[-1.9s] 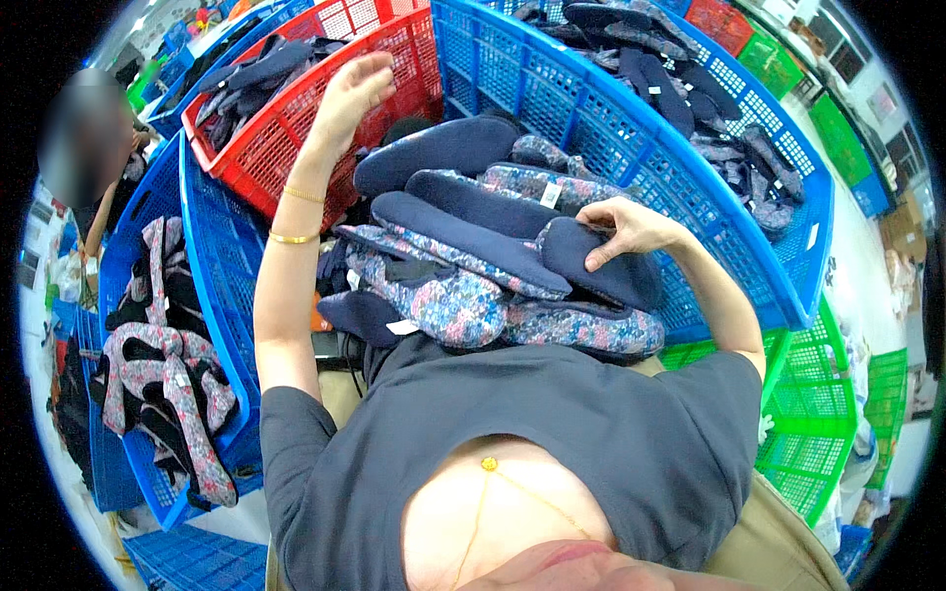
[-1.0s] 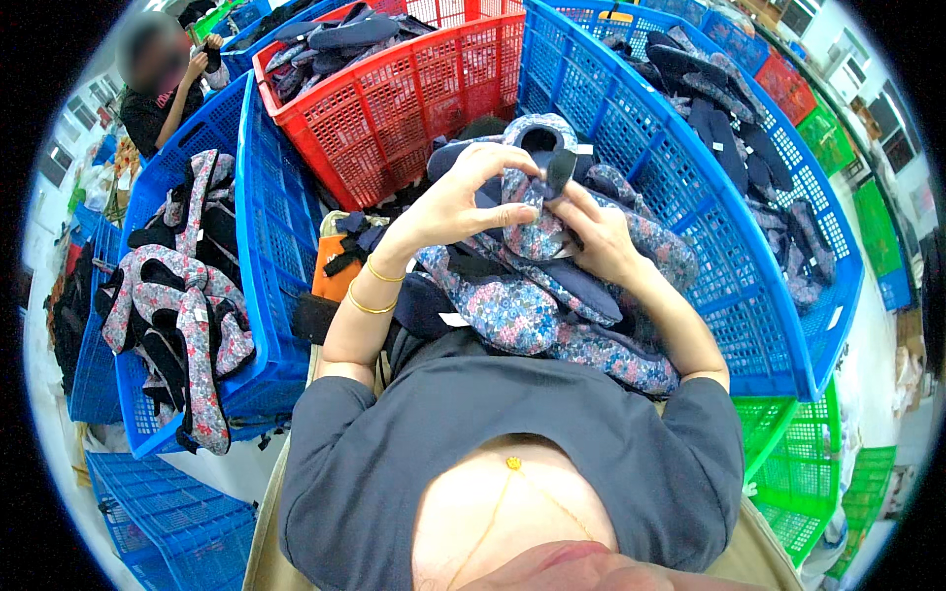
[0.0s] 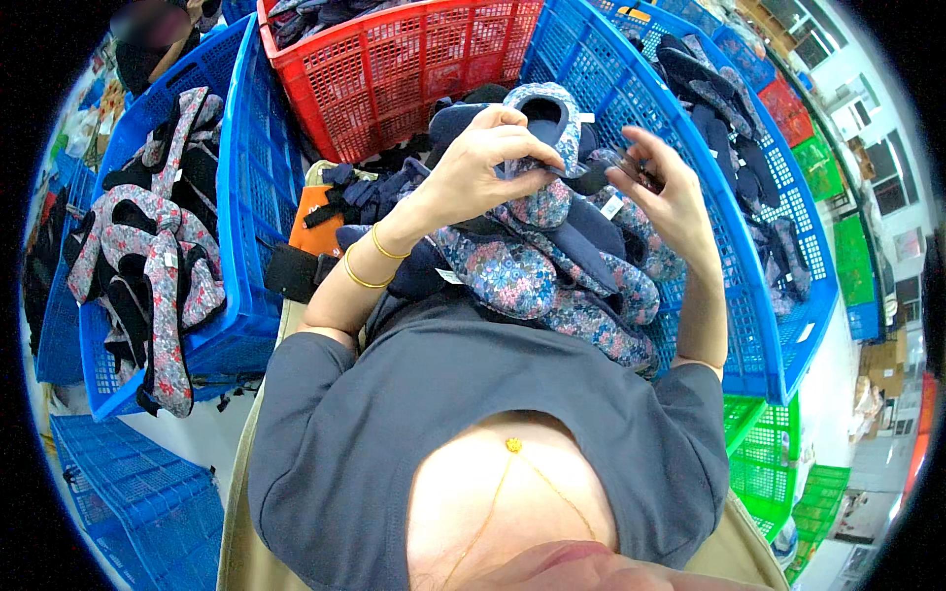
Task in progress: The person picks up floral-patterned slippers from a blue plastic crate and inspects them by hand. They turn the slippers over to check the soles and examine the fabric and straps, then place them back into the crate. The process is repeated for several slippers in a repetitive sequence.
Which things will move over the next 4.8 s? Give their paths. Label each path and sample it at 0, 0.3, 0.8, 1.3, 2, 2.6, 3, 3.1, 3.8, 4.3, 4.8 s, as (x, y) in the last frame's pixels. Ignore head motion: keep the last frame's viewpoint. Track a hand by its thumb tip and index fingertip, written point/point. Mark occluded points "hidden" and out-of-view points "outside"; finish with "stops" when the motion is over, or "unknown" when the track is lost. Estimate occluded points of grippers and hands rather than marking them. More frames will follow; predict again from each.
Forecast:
floral slipper with navy sole: (541, 154) (540, 155) (529, 157) (527, 158) (532, 159) (526, 126) (524, 105) (552, 93) (555, 82) (570, 87) (563, 98)
small black thread snips: (639, 171) (617, 169) (579, 167) (574, 174) (585, 162) (593, 154) (614, 150) (623, 144) (648, 121) hidden hidden
left hand: (540, 184)/(556, 165) (526, 161)/(543, 149) (535, 140)/(545, 136) (544, 152)/(552, 147) (522, 157)/(513, 113) (530, 182)/(515, 117) (494, 123)/(495, 76) (510, 111)/(514, 70) (523, 100)/(536, 88) (529, 104)/(548, 97) (530, 110)/(546, 102)
right hand: (618, 168)/(621, 141) (606, 178)/(609, 143) (557, 180)/(574, 152) (548, 180)/(562, 153) (590, 173)/(590, 170) (567, 156)/(549, 138) (582, 146)/(576, 133) (588, 134)/(583, 124) (620, 102)/(632, 85) (634, 76)/(637, 65) (675, 71)/(672, 75)

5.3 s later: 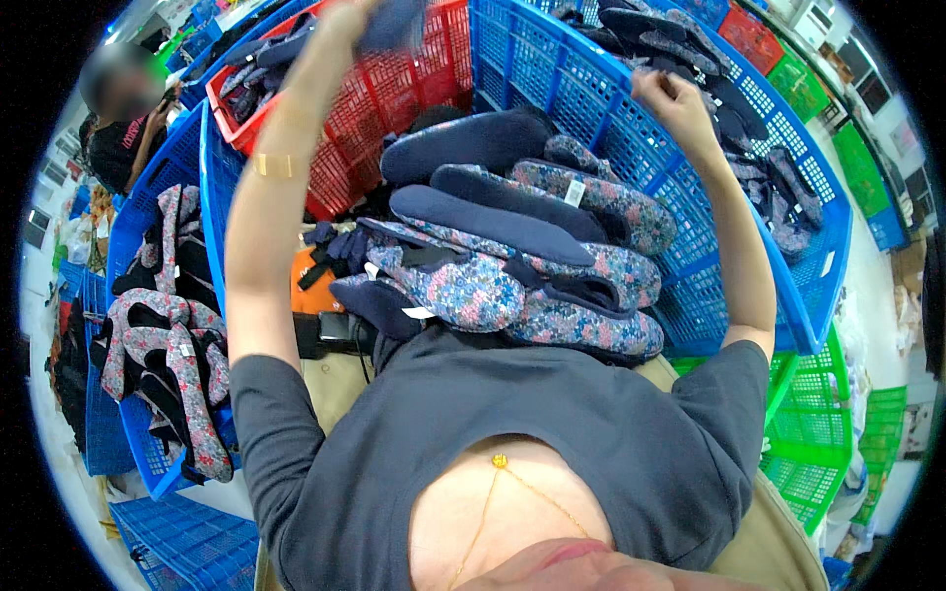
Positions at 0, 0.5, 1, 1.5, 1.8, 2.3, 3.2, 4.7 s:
floral slipper with navy sole: (594, 201) (593, 168) (525, 110) (492, 171) (485, 167) (481, 167) (486, 167) (494, 176)
small black thread snips: hidden hidden (600, 151) (603, 167) (604, 175) (562, 179) (588, 172) hidden
left hand: (388, 8)/(392, 8) (456, 116)/(466, 97) (449, 147)/(458, 109) (510, 154)/(520, 154) (518, 212)/(518, 164) (515, 212)/(520, 167) (504, 195)/(523, 176) (498, 230)/(523, 214)
right hand: (626, 87)/(629, 100) (632, 189)/(640, 170) (592, 143)/(587, 119) (557, 184)/(541, 171) (595, 182)/(593, 166) (526, 203)/(529, 186) (562, 186)/(566, 157) (538, 218)/(530, 194)

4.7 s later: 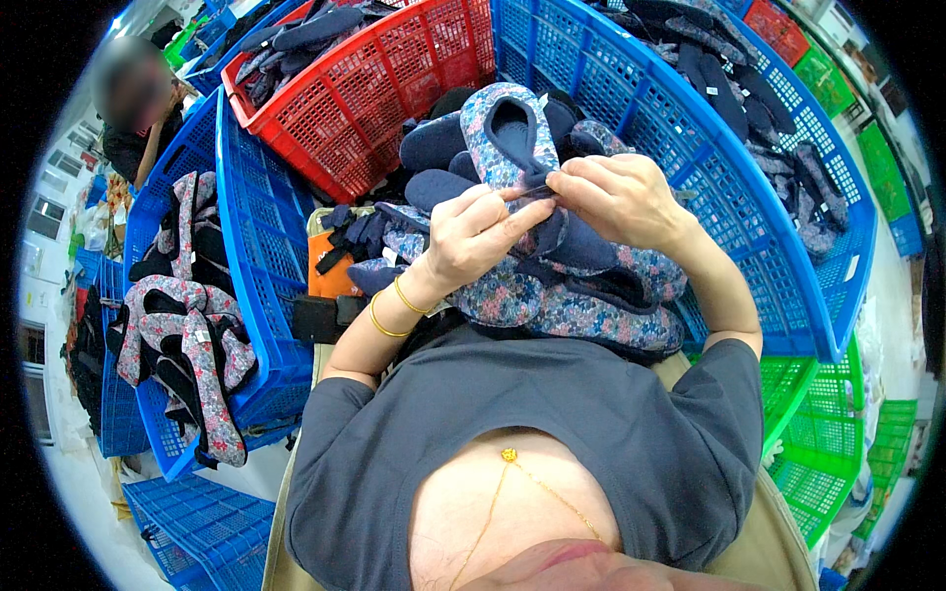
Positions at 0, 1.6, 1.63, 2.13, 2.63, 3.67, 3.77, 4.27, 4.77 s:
floral slipper with navy sole: (517, 163) (483, 104) (488, 100) (566, 96) (544, 96) hidden hidden hidden hidden
floral slipper with navy sole: (603, 145) (603, 145) (603, 145) (603, 145) (603, 145) (603, 145) (603, 145) (603, 126) (491, 165)
small black thread snips: hidden (606, 134) (600, 131) (641, 113) (622, 110) hidden hidden hidden (568, 119)
left hand: (521, 219)/(547, 203) (419, 140)/(434, 111) (398, 128)/(416, 102) (509, 157)/(506, 123) (492, 149)/(514, 137) outside outside (503, 126)/(504, 83) (500, 213)/(498, 156)
right hand: (563, 208)/(555, 183) (577, 133)/(566, 136) (570, 129)/(558, 134) (581, 103)/(597, 97) (639, 78)/(608, 67) (630, 96)/(641, 87) (619, 123)/(629, 115) (632, 135)/(603, 98) (538, 123)/(536, 129)

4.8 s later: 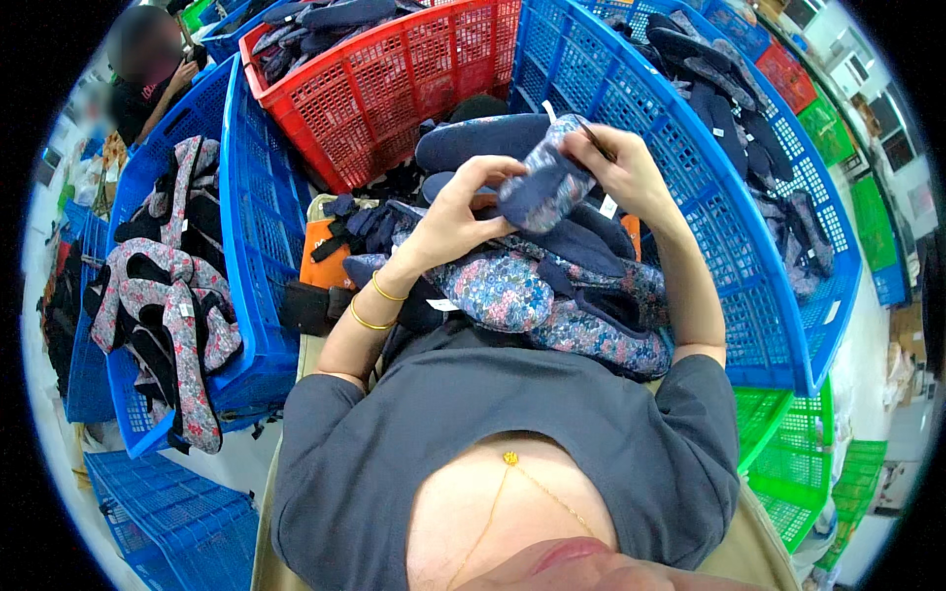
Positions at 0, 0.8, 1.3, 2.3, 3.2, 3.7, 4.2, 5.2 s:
small black thread snips: (597, 143) (617, 194) (594, 198) (568, 205) (550, 193) (651, 165) (632, 164) (584, 221)
left hand: (518, 224)/(525, 168) (546, 210)/(528, 188) (526, 199)/(520, 202) (513, 214)/(516, 222) (525, 233)/(525, 229) (405, 147)/(378, 120) (518, 261)/(553, 229) (531, 257)/(536, 220)
right hand: (569, 143)/(564, 148) (596, 211)/(591, 160) (594, 218)/(602, 180) (566, 223)/(582, 192) (554, 211)/(568, 188) (619, 172)/(645, 152) (616, 178)/(625, 163) (584, 238)/(595, 211)

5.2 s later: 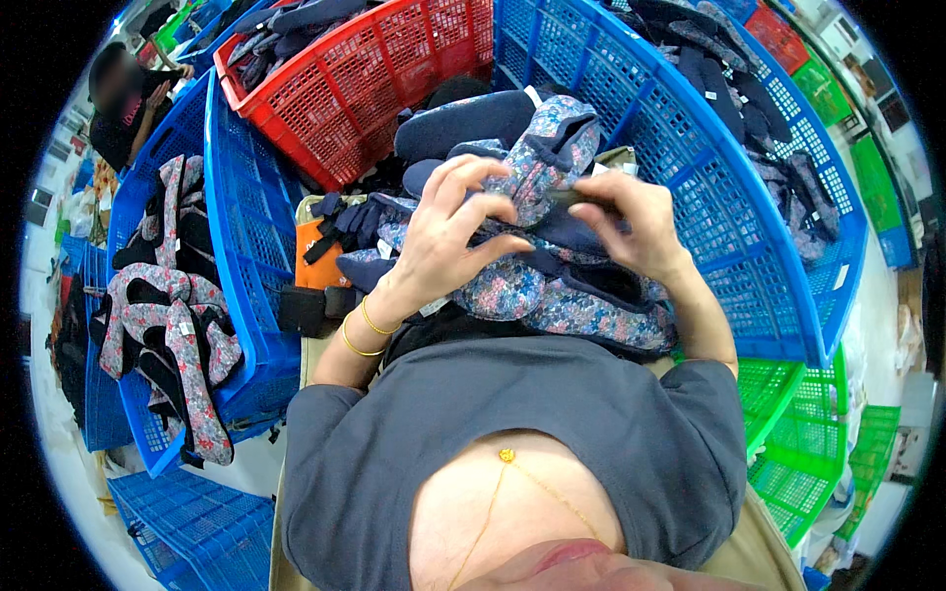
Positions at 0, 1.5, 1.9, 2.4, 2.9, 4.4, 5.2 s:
floral slipper with navy sole: (544, 158) (516, 104) (501, 88) (507, 92) (526, 99) hidden hidden
floral slipper with navy sole: (467, 124) hidden hidden hidden hidden (480, 125) (500, 121)
small black thread snips: (571, 197) (669, 119) (643, 108) (607, 96) hidden hidden (468, 145)
left hand: (518, 239)/(518, 200) (412, 141)/(438, 157) (405, 138)/(431, 149) (406, 139)/(431, 152) (397, 105)/(427, 124) (429, 137)/(406, 93) (425, 139)/(423, 121)
right hand: (572, 215)/(581, 185) (661, 101)/(620, 100) (626, 116)/(629, 89) (580, 91)/(606, 78) (674, 81)/(669, 83) (564, 102)/(568, 88) (480, 132)/(460, 164)

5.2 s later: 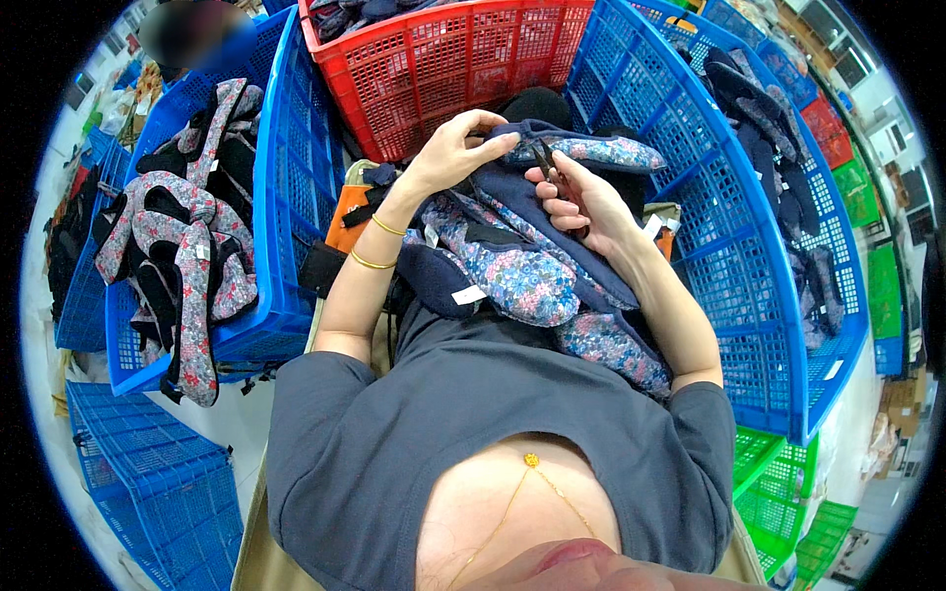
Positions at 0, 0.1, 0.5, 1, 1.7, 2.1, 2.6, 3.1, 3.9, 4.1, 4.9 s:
floral slipper with navy sole: (576, 149) (576, 150) (570, 134) (584, 145) (590, 153) (588, 156) (589, 151) (589, 152) (626, 128) (620, 124) hidden
small black thread snips: (545, 163) (566, 162) (616, 163) (599, 177) (584, 173) (610, 172) (603, 180) (649, 177) (725, 175) stops
left hand: (505, 144)/(505, 126) (508, 136)/(504, 128) (510, 126)/(516, 129) (553, 172)/(552, 172) (570, 191)/(566, 189) (571, 195)/(564, 195) (570, 202)/(563, 198) (572, 182)/(562, 146) (511, 112)/(530, 114) (528, 134)/(539, 133) outside
right hand: (561, 154)/(533, 178) (575, 153)/(555, 177) (618, 135)/(594, 151) (593, 197)/(609, 168) (587, 189)/(596, 171) (599, 185)/(617, 167) (599, 188)/(613, 174) (651, 164)/(652, 160) (678, 150)/(684, 155) (667, 152)/(675, 136) (705, 163)/(686, 163)

